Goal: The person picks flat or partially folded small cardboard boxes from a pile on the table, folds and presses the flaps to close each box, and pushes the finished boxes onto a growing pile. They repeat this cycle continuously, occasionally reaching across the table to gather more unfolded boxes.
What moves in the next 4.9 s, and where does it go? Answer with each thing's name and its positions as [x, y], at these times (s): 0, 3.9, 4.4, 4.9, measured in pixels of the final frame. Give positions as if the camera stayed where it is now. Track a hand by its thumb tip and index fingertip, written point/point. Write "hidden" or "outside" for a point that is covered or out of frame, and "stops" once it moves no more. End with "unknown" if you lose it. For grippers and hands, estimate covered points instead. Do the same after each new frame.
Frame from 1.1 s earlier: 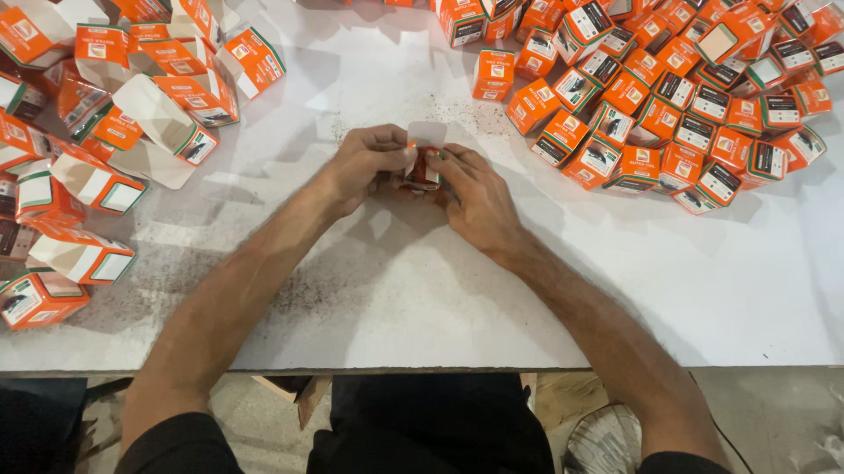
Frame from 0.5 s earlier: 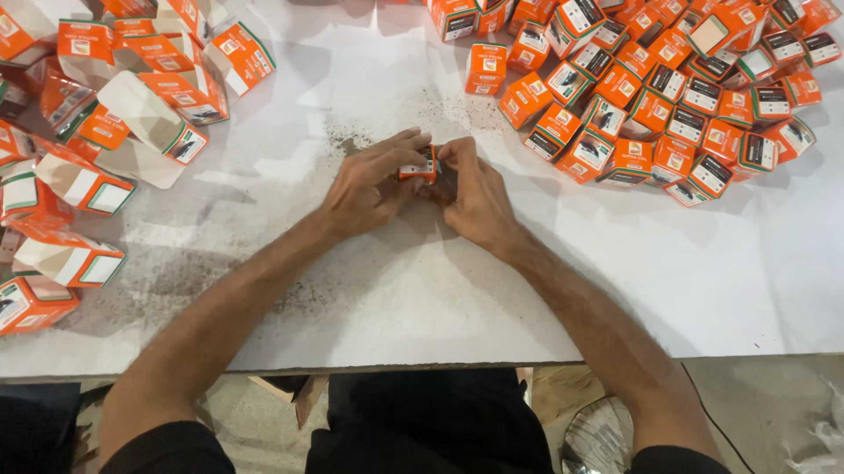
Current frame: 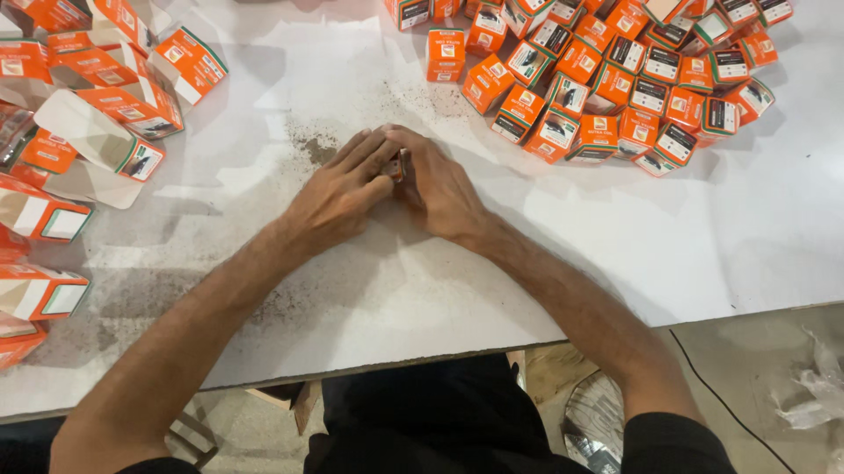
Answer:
small orange cardboard box: hidden outside [406, 165] [414, 171]
orange plastic parts packet: hidden [237, 90] [272, 95] [275, 134]
left hand: [373, 194]/[379, 184] outside [255, 111]/[266, 65] [290, 167]/[267, 107]
right hand: [402, 190]/[395, 139] outside [392, 196]/[398, 134] [394, 212]/[436, 116]

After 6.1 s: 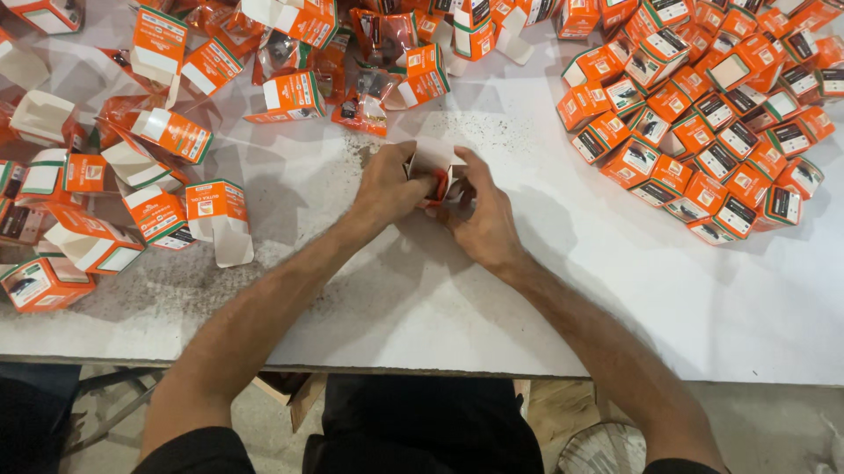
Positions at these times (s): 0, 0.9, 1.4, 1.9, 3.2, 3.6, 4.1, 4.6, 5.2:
small orange cardboard box: [434, 182] [436, 187] [446, 170] [549, 100] stops
small orange cardboard box: [422, 75] [422, 75] [422, 75] [486, 171] [450, 187] [434, 176] [436, 180] [442, 185] [498, 134]
orange plastic parts packet: [364, 103] [364, 103] [364, 103] [364, 103] [442, 183] [427, 176] hidden hidden hidden
left hand: [431, 177]/[427, 149] [422, 205]/[434, 181] [423, 208]/[433, 182] [448, 177]/[485, 150] [437, 172]/[434, 159] [429, 166]/[435, 160] [424, 161]/[428, 162] [430, 201]/[437, 178] [382, 166]/[373, 128]
right hand: [434, 212]/[457, 155] [447, 216]/[454, 176] [459, 197]/[450, 173] [470, 184]/[474, 141] [435, 210]/[446, 171] [441, 208]/[444, 169] [443, 208]/[445, 173] [445, 206]/[466, 170] [484, 160]/[508, 130]

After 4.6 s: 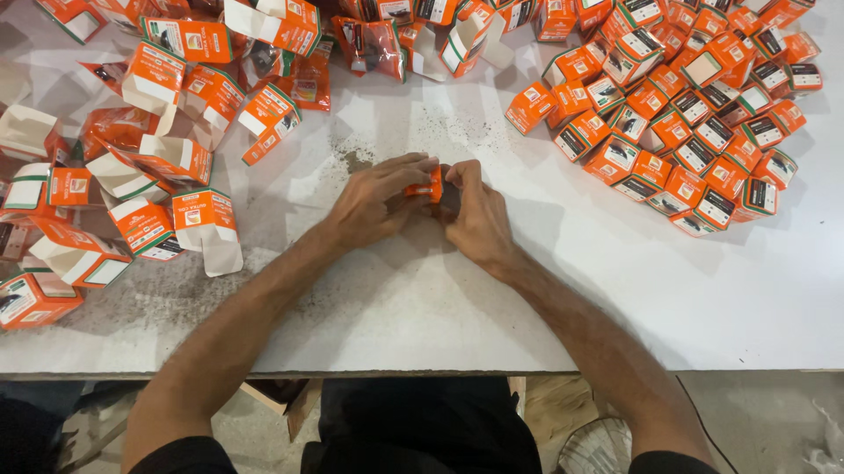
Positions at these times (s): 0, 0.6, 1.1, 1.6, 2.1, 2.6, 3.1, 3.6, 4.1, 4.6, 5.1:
small orange cardboard box: [530, 108] [530, 108] [530, 108] [530, 108] [530, 108] [530, 108] [530, 108] [530, 108] [530, 108] [530, 85] [534, 77]
small orange cardboard box: [430, 187] [483, 135] [510, 133] [510, 133] [510, 133] [510, 133] [510, 133] [510, 133] [510, 133] [515, 125] [565, 144]
small orange cardboard box: [269, 121] [269, 121] [431, 169] [426, 179] [438, 183] [424, 187] [417, 187] [419, 188] [425, 183] [473, 156] [518, 130]
small orange cardboard box: [467, 39] [467, 39] [467, 39] [467, 39] [467, 39] [467, 39] [467, 39] [467, 39] [467, 39] [467, 39] [482, 138]
orange plastic parts packet: [310, 80] [310, 80] [310, 80] [353, 126] [419, 168] [420, 173] [423, 182] hidden hidden hidden hidden
left hand: [419, 203]/[424, 180] [370, 170]/[359, 133] [359, 92]/[353, 95] [359, 142]/[355, 109] [420, 202]/[427, 177] [414, 179]/[400, 140] [414, 168]/[404, 164] [414, 181]/[419, 168] [421, 197]/[423, 182] [439, 127]/[444, 91] [471, 133]/[478, 110]
right hand: [434, 208]/[453, 172] [470, 161]/[493, 131] [430, 199]/[448, 141] [422, 204]/[434, 165] [433, 205]/[431, 162] [433, 215]/[431, 167] [433, 209]/[439, 158] [431, 209]/[428, 178] [429, 209]/[446, 174] [504, 136]/[521, 96] [473, 160]/[503, 106]

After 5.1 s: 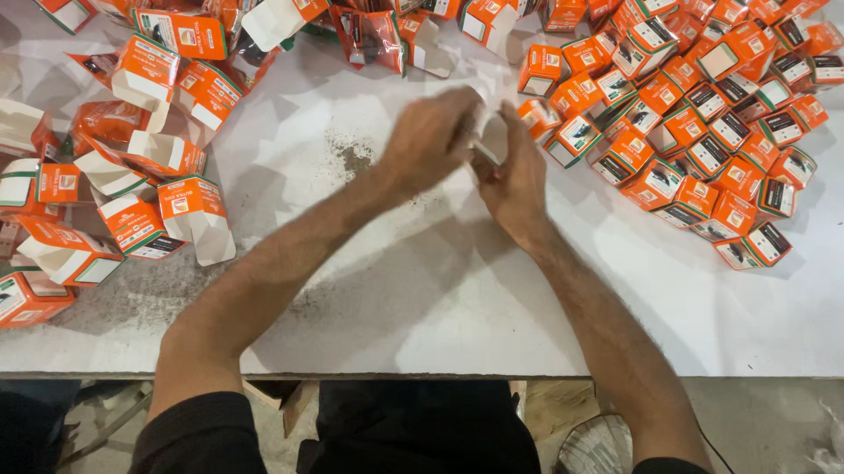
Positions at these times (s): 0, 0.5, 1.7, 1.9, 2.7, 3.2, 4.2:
small orange cardboard box: [485, 134] [444, 173] [419, 181] [417, 177] [419, 181] [415, 188] [510, 86]
small orange cardboard box: hidden [352, 93] [352, 93] [352, 93] [352, 93] [352, 93] [412, 180]
orange plastic parts packet: [369, 38] [381, 110] [420, 178] hidden hidden hidden hidden
orange plastic parts packet: hidden hidden [257, 50] [257, 50] [257, 50] [257, 50] [281, 49]
left hand: [474, 128]/[481, 104] [374, 124]/[375, 99] [422, 174]/[414, 148] [416, 168]/[409, 156] [415, 200]/[419, 175] [406, 207]/[414, 193] [299, 72]/[276, 11]
right hand: [477, 156]/[509, 100] [434, 205]/[454, 127] [420, 210]/[436, 158] [434, 215]/[431, 166] [432, 210]/[445, 161] [433, 198]/[426, 160] [413, 214]/[421, 164]

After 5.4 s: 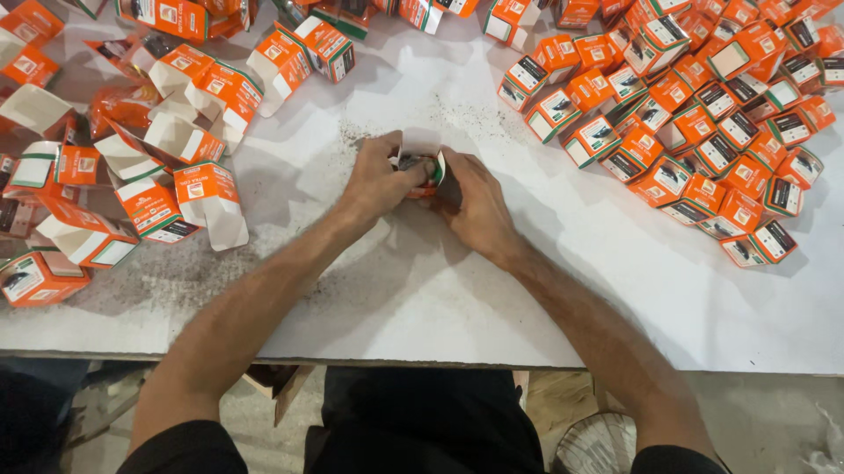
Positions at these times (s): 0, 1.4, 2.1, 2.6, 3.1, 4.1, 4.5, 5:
small orange cardboard box: [422, 174] [423, 174] [426, 162] [498, 92] stops
small orange cardboard box: [324, 49] [324, 49] [324, 49] [453, 147] [441, 145] [452, 171] [427, 163] [425, 167]
orange plastic parts packet: [343, 16] [343, 16] [343, 16] [343, 16] [381, 74] [443, 167] [432, 160] hidden
left hand: [429, 164]/[423, 142] [418, 198]/[423, 167] [404, 198]/[417, 169] [430, 160]/[454, 125] [380, 31]/[388, 14] [431, 165]/[434, 151] [422, 149]/[409, 147] [424, 157]/[419, 153]
right hand: [428, 202]/[440, 150] [432, 201]/[446, 161] [436, 179]/[434, 148] [471, 140]/[459, 120] [438, 172]/[456, 131] [436, 190]/[439, 158] [434, 192]/[447, 141] [442, 193]/[437, 160]

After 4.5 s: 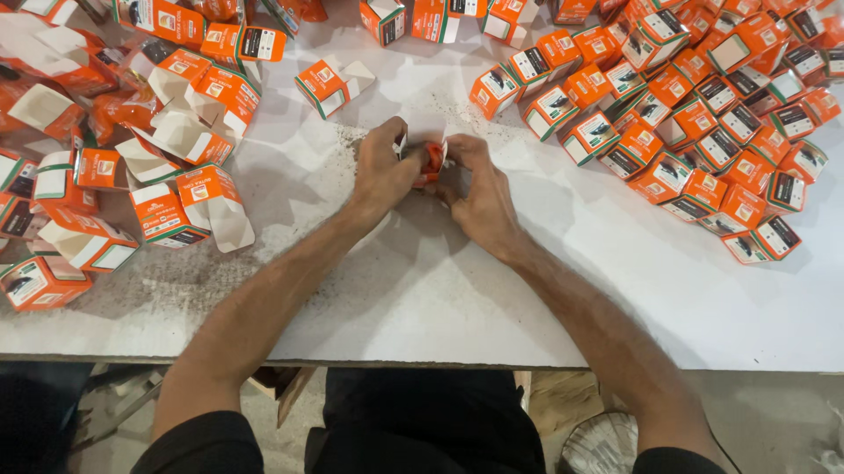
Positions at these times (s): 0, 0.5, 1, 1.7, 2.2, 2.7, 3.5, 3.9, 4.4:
small orange cardboard box: [425, 163] [423, 167] [426, 168] [426, 146] [500, 66] stops
small orange cardboard box: [326, 87] [326, 87] [326, 87] [326, 87] [428, 114] [423, 142] [418, 166] [419, 173] [408, 161]
orange plastic parts packet: hidden hidden hidden hidden hidden [342, 24] [391, 129] [414, 166] [414, 166]
left hand: [420, 149]/[407, 147] [422, 157]/[417, 153] [417, 187]/[424, 164] [383, 151]/[376, 113] [408, 155]/[407, 115] [342, 46]/outside [395, 157]/[370, 122] [414, 184]/[409, 165] [406, 155]/[406, 151]
right hand: [433, 192]/[445, 140] [441, 193]/[435, 160] [436, 193]/[455, 158] [431, 162]/[429, 119] [426, 136]/[452, 89] [419, 168]/[436, 118] [418, 198]/[426, 158] [419, 198]/[420, 154] [417, 193]/[426, 144]

